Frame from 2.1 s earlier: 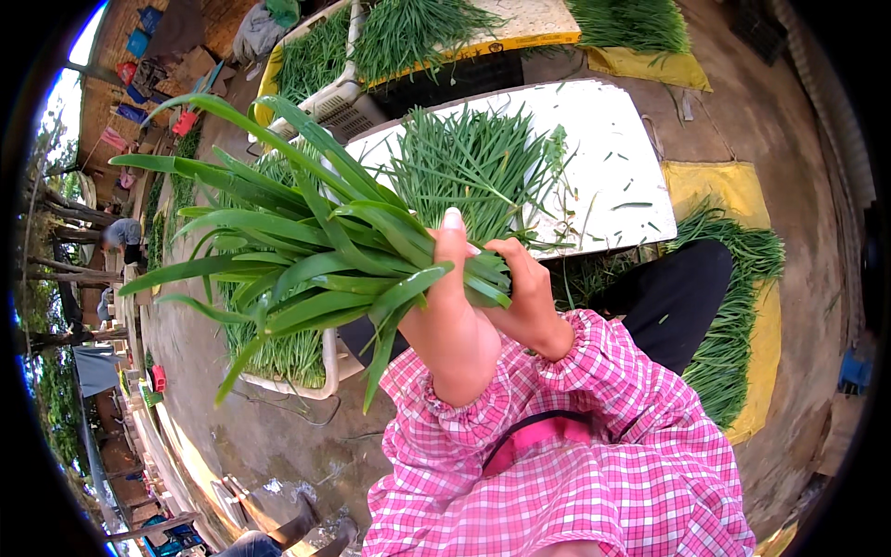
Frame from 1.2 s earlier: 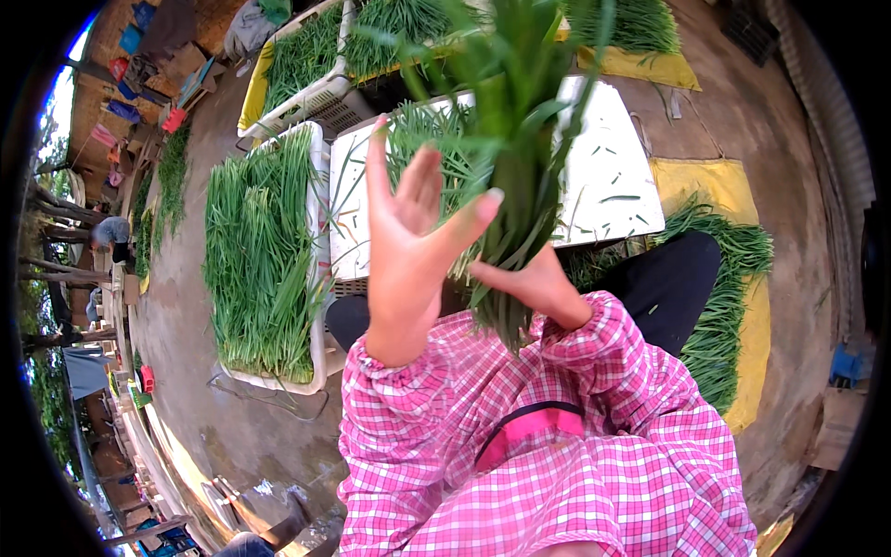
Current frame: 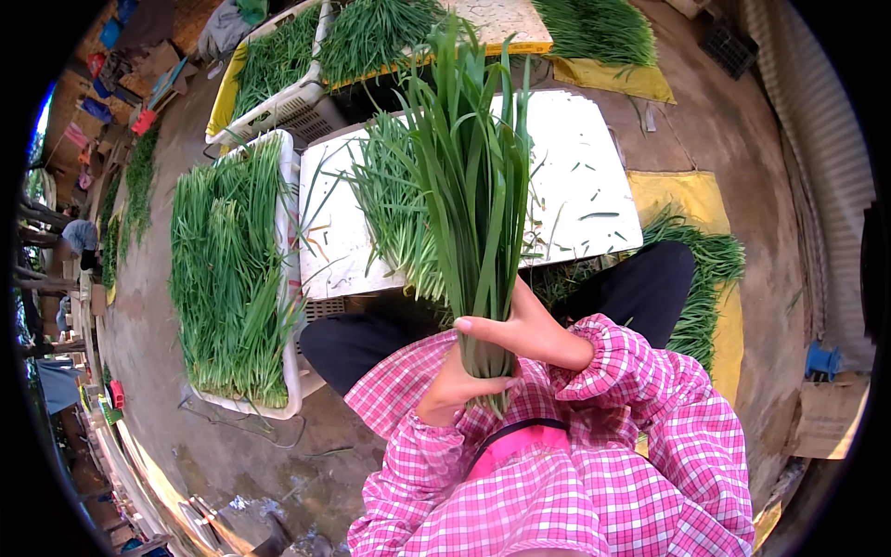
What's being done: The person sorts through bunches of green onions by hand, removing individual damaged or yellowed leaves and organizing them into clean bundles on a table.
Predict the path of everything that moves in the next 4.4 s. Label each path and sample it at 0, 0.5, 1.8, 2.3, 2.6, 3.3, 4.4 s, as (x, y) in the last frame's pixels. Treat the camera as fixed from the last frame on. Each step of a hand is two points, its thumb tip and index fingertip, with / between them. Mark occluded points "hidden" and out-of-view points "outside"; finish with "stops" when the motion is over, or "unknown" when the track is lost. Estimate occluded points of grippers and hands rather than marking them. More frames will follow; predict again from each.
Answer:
bunch of green onions: (476, 216) (454, 240) (476, 238) (468, 227) (471, 223) (461, 227) (503, 230)
left hand: (513, 383)/(514, 350) (469, 414)/(510, 354) (477, 399)/(494, 388) (478, 394)/(507, 363) (477, 391)/(510, 356) (475, 389)/(493, 377) (514, 395)/(525, 370)
right hand: (460, 326)/(465, 265) (546, 314)/(528, 239) (516, 382)/(514, 370) (510, 355)/(511, 332) (521, 348)/(525, 339) (510, 342)/(511, 322) (560, 329)/(558, 323)

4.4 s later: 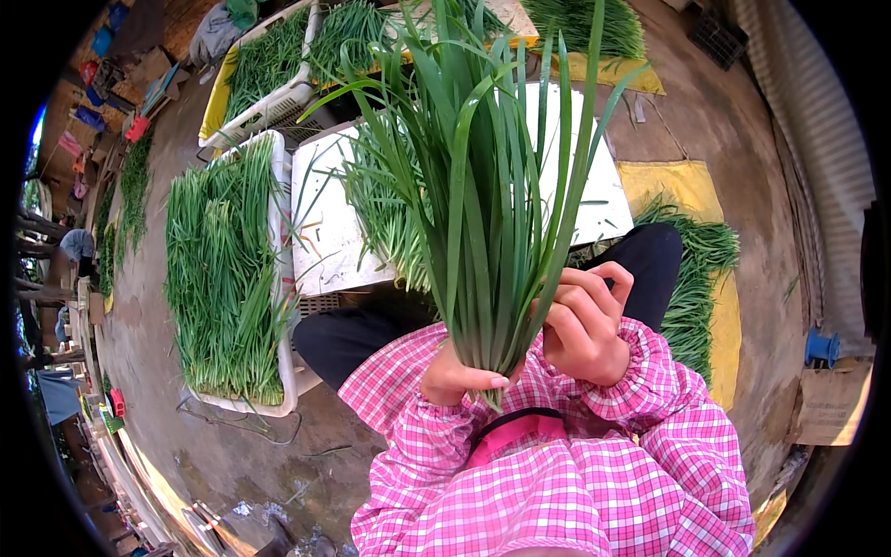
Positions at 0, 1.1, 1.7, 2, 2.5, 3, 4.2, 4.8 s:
bunch of green onions: (487, 216) (520, 227) stops
single green onion stalk: hidden (561, 238) (561, 243) (558, 263) (565, 271) (572, 276) (588, 269) (610, 259)
left hand: (503, 381)/(514, 356) (517, 293)/(537, 298) (515, 292)/(536, 294) (513, 289)/(535, 292) (516, 291)/(536, 291) (515, 291)/(534, 295) (520, 291)/(536, 293) (520, 291)/(537, 289)
right hand: (547, 312)/(544, 304) (561, 261)/(564, 255) (565, 260)/(571, 256) (571, 285)/(576, 284) (588, 257)/(588, 261) (601, 273)/(593, 271) (580, 288)/(576, 286) (603, 272)/(592, 267)

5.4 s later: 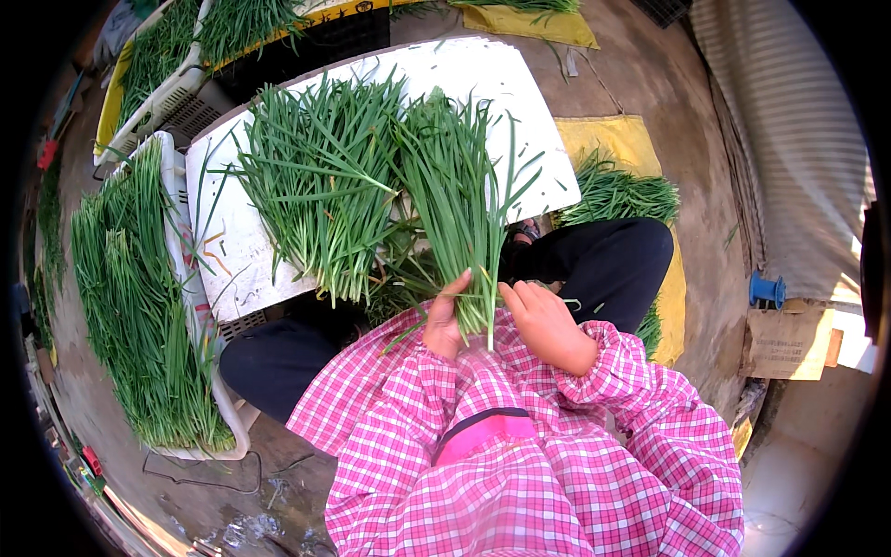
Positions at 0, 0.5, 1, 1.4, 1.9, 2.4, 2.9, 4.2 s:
bunch of green onions: (454, 206) (455, 204) (452, 203) (452, 201) (454, 199) (457, 208) (503, 181) (593, 257)
left hand: (460, 272)/(480, 271) (471, 271)/(492, 272) (474, 263)/(488, 264) (482, 272)/(486, 270) (473, 271)/(492, 270) (483, 285)/(488, 281) (504, 299)/(494, 271) (447, 306)/(458, 300)
right hand: (523, 312)/(509, 288) (511, 331)/(512, 326) (602, 356)/(590, 345) (495, 342)/(510, 327) (504, 319)/(510, 316) (503, 328)/(507, 319) (582, 295)/(574, 278) (713, 322)/(718, 300)

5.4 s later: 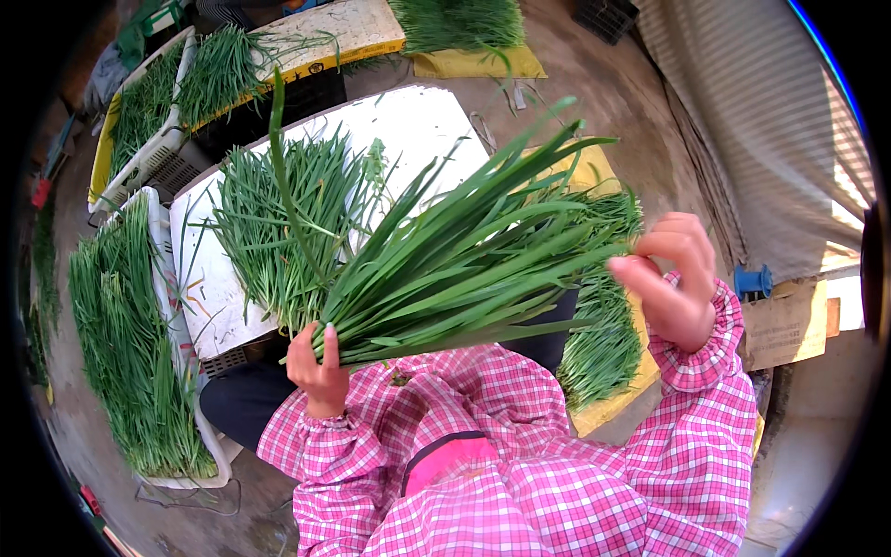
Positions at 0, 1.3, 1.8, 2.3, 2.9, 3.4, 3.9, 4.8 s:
bunch of green onions: (452, 265) (386, 301) (378, 305) (393, 298) (390, 302) (395, 295) (392, 295) (385, 291)
left hand: (329, 337)/(328, 323) (266, 369)/(234, 380) (273, 360)/(243, 370) (288, 350)/(264, 350) (281, 352)/(269, 352) (285, 348)/(283, 344) (292, 349)/(261, 350) (283, 349)/(248, 350)
right hand: (627, 265)/(624, 261) (547, 343)/(554, 329) (520, 337)/(516, 320) (565, 314)/(567, 308) (526, 346)/(513, 325) (521, 323)/(508, 323) (650, 264)/(641, 259) (532, 309)/(537, 299)

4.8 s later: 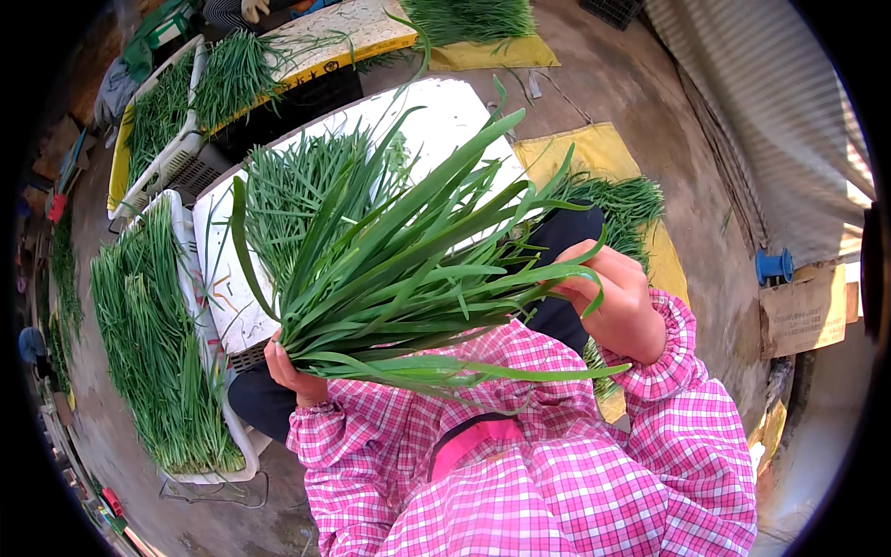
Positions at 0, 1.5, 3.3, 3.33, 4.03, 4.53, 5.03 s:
bunch of green onions: (411, 278) (426, 220) (458, 222) (464, 215) (480, 241) stops
left hand: (311, 339)/(277, 341) (442, 361)/(442, 330) (435, 341)/(425, 318) (434, 341)/(423, 317) (427, 339)/(413, 312) (426, 338)/(410, 313) (418, 333)/(401, 309)
right hand: (555, 289)/(559, 279) (456, 337)/(431, 285) (636, 245)/(639, 221) (646, 210)/(650, 185) (536, 209)/(503, 194) (527, 223)/(504, 215) (520, 257)/(506, 241)

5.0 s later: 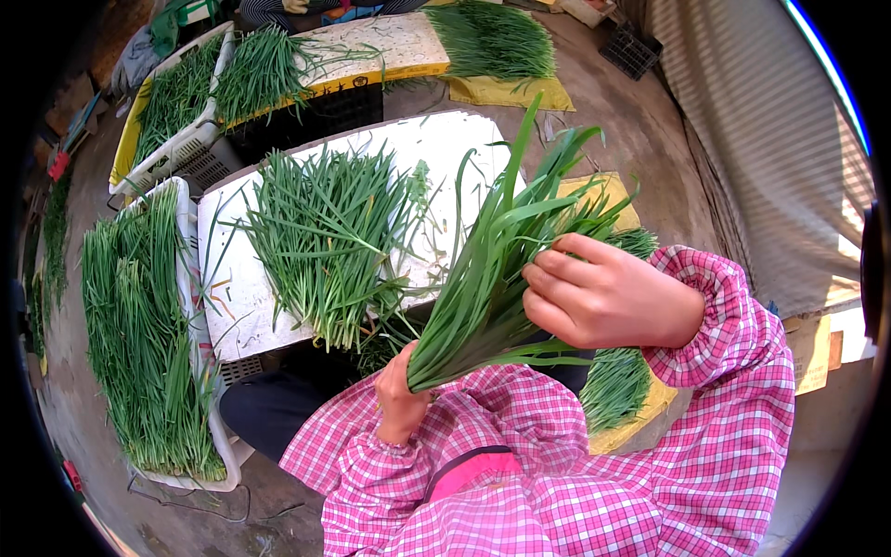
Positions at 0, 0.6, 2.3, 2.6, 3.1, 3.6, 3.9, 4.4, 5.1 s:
bunch of green onions: (494, 278) (489, 274) (333, 273) (351, 273) (378, 268) (365, 264) (368, 264) (370, 270) (374, 271)
left hand: (427, 365)/(415, 341) (415, 361)/(398, 338) (400, 399)/(402, 385) (410, 400)/(408, 384) (424, 401)/(420, 381) (421, 397)/(421, 379) (419, 400)/(420, 367) (420, 405)/(417, 377) (423, 399)/(418, 383)
right hand: (556, 306)/(547, 292) (552, 312)/(533, 295) (489, 351)/(477, 323) (464, 324)/(458, 294) (510, 258)/(510, 255) (592, 297)/(584, 286) (609, 281)/(601, 268) (460, 323)/(468, 304) (448, 341)/(456, 319)

